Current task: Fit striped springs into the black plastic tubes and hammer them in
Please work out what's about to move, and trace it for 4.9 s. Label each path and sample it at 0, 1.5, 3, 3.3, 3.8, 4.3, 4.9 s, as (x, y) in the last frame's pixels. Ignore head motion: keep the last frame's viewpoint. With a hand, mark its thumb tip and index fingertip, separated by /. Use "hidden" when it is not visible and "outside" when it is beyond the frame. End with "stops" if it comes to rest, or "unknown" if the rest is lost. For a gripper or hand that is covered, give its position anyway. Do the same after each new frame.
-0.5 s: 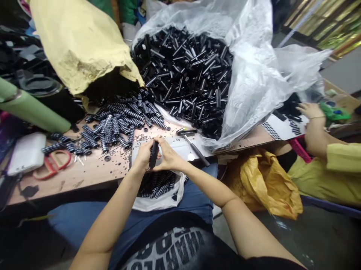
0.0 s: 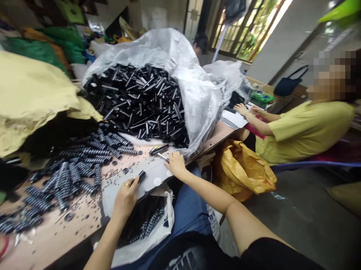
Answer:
small hammer with black grip: (168, 160) (162, 179) (163, 162) (164, 162) stops
black tube with striped spring fitted: (136, 181) (134, 180) (143, 182) hidden hidden hidden hidden
striped spring: hidden hidden (127, 148) (128, 146) (133, 174) (129, 177) (123, 158)
left hand: (139, 180)/(142, 171) (136, 184)/(143, 173) (143, 186)/(146, 177) (146, 193)/(146, 182) (137, 172)/(135, 160) (133, 168)/(129, 162) (134, 149)/(129, 153)
right hand: (162, 163)/(165, 154) (159, 181)/(163, 180) (161, 165)/(165, 165) (136, 151)/(139, 146) (151, 150)/(151, 148) (164, 135)/(162, 135) (136, 164)/(132, 144)

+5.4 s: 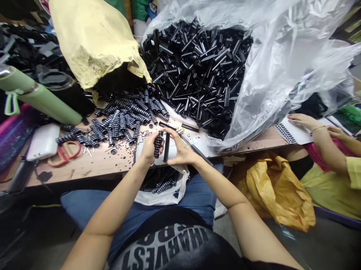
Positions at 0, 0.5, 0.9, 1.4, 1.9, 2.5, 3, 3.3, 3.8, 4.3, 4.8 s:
small hammer with black grip: (195, 149) (195, 149) (195, 149) (192, 155) (175, 167) (196, 142) (198, 145) stops
striped spring: (158, 145) (167, 153) (173, 152) (167, 149) (168, 151) hidden hidden hidden hidden hidden hidden
black plastic tube: (166, 147) (170, 152) (174, 150) (169, 148) (169, 150) hidden hidden hidden hidden hidden hidden
black plastic tube: (168, 126) (168, 126) (168, 126) (168, 126) (168, 126) (170, 128) (176, 147) (176, 151) (177, 149) (175, 149) (164, 151)
striped spring: hidden hidden hidden hidden hidden hidden hidden hidden (151, 141) (159, 144) (160, 152)
left hand: (159, 130)/(165, 131) (171, 136)/(172, 141) (174, 152)/(175, 143) (168, 154)/(174, 147) (179, 157)/(176, 145) (165, 129)/(168, 130) (168, 136)/(168, 135) (156, 117)/(152, 118) (155, 141)/(150, 140) (161, 132)/(166, 132) (163, 136)/(165, 140)
right hand: (167, 160)/(166, 129) (166, 166)/(169, 134) (172, 157)/(177, 139) (196, 158)/(196, 160) (178, 169)/(179, 168) (197, 141)/(199, 139) (171, 157)/(175, 134) (172, 160)/(178, 138) (172, 158)/(179, 138) (171, 162)/(176, 134) (161, 168)/(162, 135)

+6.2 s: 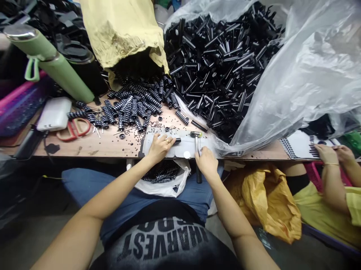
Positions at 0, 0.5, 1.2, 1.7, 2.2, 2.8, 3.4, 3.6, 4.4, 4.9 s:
small hammer with black grip: (198, 156) (198, 152) (189, 140) (198, 136) stops
black plastic tube: (199, 126) (199, 126) (199, 126) (199, 126) (199, 126) (199, 126) (194, 122) (177, 137) (177, 139) (168, 142)
striped spring: hidden hidden hidden hidden hidden (139, 117) (154, 135) (159, 138) stops
left hand: (170, 142)/(176, 139) (168, 143)/(176, 139) (174, 145)/(176, 138) (147, 194)/(146, 195) (146, 150)/(145, 148) (141, 117)/(139, 112) (164, 128)/(160, 127) (170, 133)/(166, 136) (161, 127)/(163, 127) (162, 126)/(165, 125)
right hand: (195, 151)/(200, 151) (198, 154)/(196, 156) (189, 144)/(189, 146) unknown

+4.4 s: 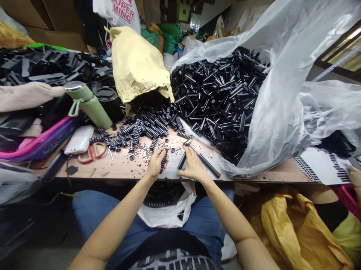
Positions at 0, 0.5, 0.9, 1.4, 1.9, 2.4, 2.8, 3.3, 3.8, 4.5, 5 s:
small hammer with black grip: (202, 158) (202, 158) (202, 158) (202, 158) (199, 160) (177, 174) (179, 171) (202, 163) (209, 167) stops
black plastic tube: (182, 160) (173, 165) (170, 165) (177, 162) (175, 164) (172, 162) (169, 161) (175, 181) hidden hidden hidden
striped spring: (164, 160) (165, 162) (167, 165) (175, 163) (172, 164) (171, 163) (168, 161) (176, 181) hidden hidden hidden
striped spring: (184, 135) (184, 135) (184, 135) (184, 135) (184, 135) (184, 135) (184, 135) (184, 135) (189, 136) (164, 152) (164, 163)
black plastic tube: hidden hidden hidden hidden hidden hidden hidden hidden hidden (174, 152) (173, 164)
left hand: (167, 150)/(169, 149) (168, 149)/(171, 148) (172, 150)/(174, 153) (177, 164)/(178, 154) (170, 166)/(178, 161) (182, 174)/(180, 160) (182, 169)/(178, 154) (180, 158)/(181, 152) (189, 140)/(190, 139) (173, 146)/(171, 147) (167, 147)/(171, 149)
right hand: (180, 171)/(183, 146) (171, 178)/(176, 146) (169, 179)/(170, 148) (172, 172)/(176, 151) (201, 162)/(200, 165) (183, 177)/(182, 180) (181, 173)/(179, 175) (203, 165)/(206, 167) (214, 135)/(214, 135) (171, 166)/(173, 138) (168, 182)/(175, 147)

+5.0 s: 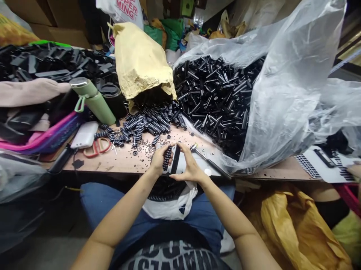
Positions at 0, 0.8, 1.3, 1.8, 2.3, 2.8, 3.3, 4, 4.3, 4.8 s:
small hammer with black grip: (210, 162) (210, 162) (210, 162) (210, 162) (195, 168) (181, 165) (206, 161) stops
striped spring: (167, 158) (170, 162) (172, 163) (175, 159) (171, 160) (171, 161) hidden hidden hidden hidden
striped spring: hidden hidden hidden hidden hidden hidden (149, 129) (162, 149) (165, 151) (171, 154)
left hand: (170, 143)/(174, 145) (175, 146)/(177, 150) (176, 148)/(177, 154) (177, 161)/(180, 154) (175, 163)/(180, 156) (177, 164)/(179, 157) (155, 125)/(149, 121) (165, 150)/(165, 142) unknown
right hand: (171, 177)/(178, 143) (168, 180)/(176, 145) (169, 178)/(176, 148) (183, 164)/(190, 149) (195, 167)/(195, 173) (181, 165)/(181, 170) (202, 140)/(204, 140) (177, 142)/(178, 143) (178, 144)/(177, 143) (176, 148)/(177, 146)

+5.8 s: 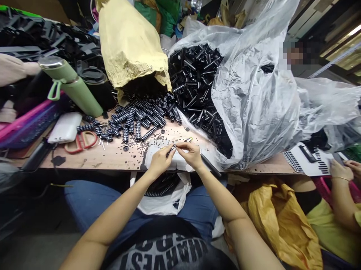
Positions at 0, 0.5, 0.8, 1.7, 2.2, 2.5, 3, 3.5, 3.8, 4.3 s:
small hammer with black grip: (204, 159) (204, 159) (204, 159) (204, 159) (204, 159) (204, 159) (204, 159) (201, 156) (194, 155) (195, 151)
striped spring: (169, 152) (165, 146) (158, 148) (162, 147) (163, 157) (167, 157) (172, 153) (171, 153) (171, 153) (174, 159)
black plastic tube: hidden hidden hidden (170, 147) (165, 156) (170, 156) (174, 152) (174, 152) (173, 153) (175, 158)
left hand: (175, 150)/(175, 143) (169, 145)/(169, 140) (163, 135)/(163, 140) (164, 137)/(165, 141) (167, 141)/(168, 142) (172, 143)/(174, 145) (175, 151)/(177, 145) (169, 155)/(177, 151) (181, 163)/(180, 150) (175, 157)/(178, 153)
right hand: (177, 149)/(176, 146) (201, 117)/(203, 116) (189, 129)/(186, 129) (166, 159)/(170, 134) (163, 170)/(166, 140) (167, 168)/(169, 142) (168, 163)/(176, 141) (198, 156)/(196, 159) (193, 158)/(190, 160) (195, 153)/(196, 157)

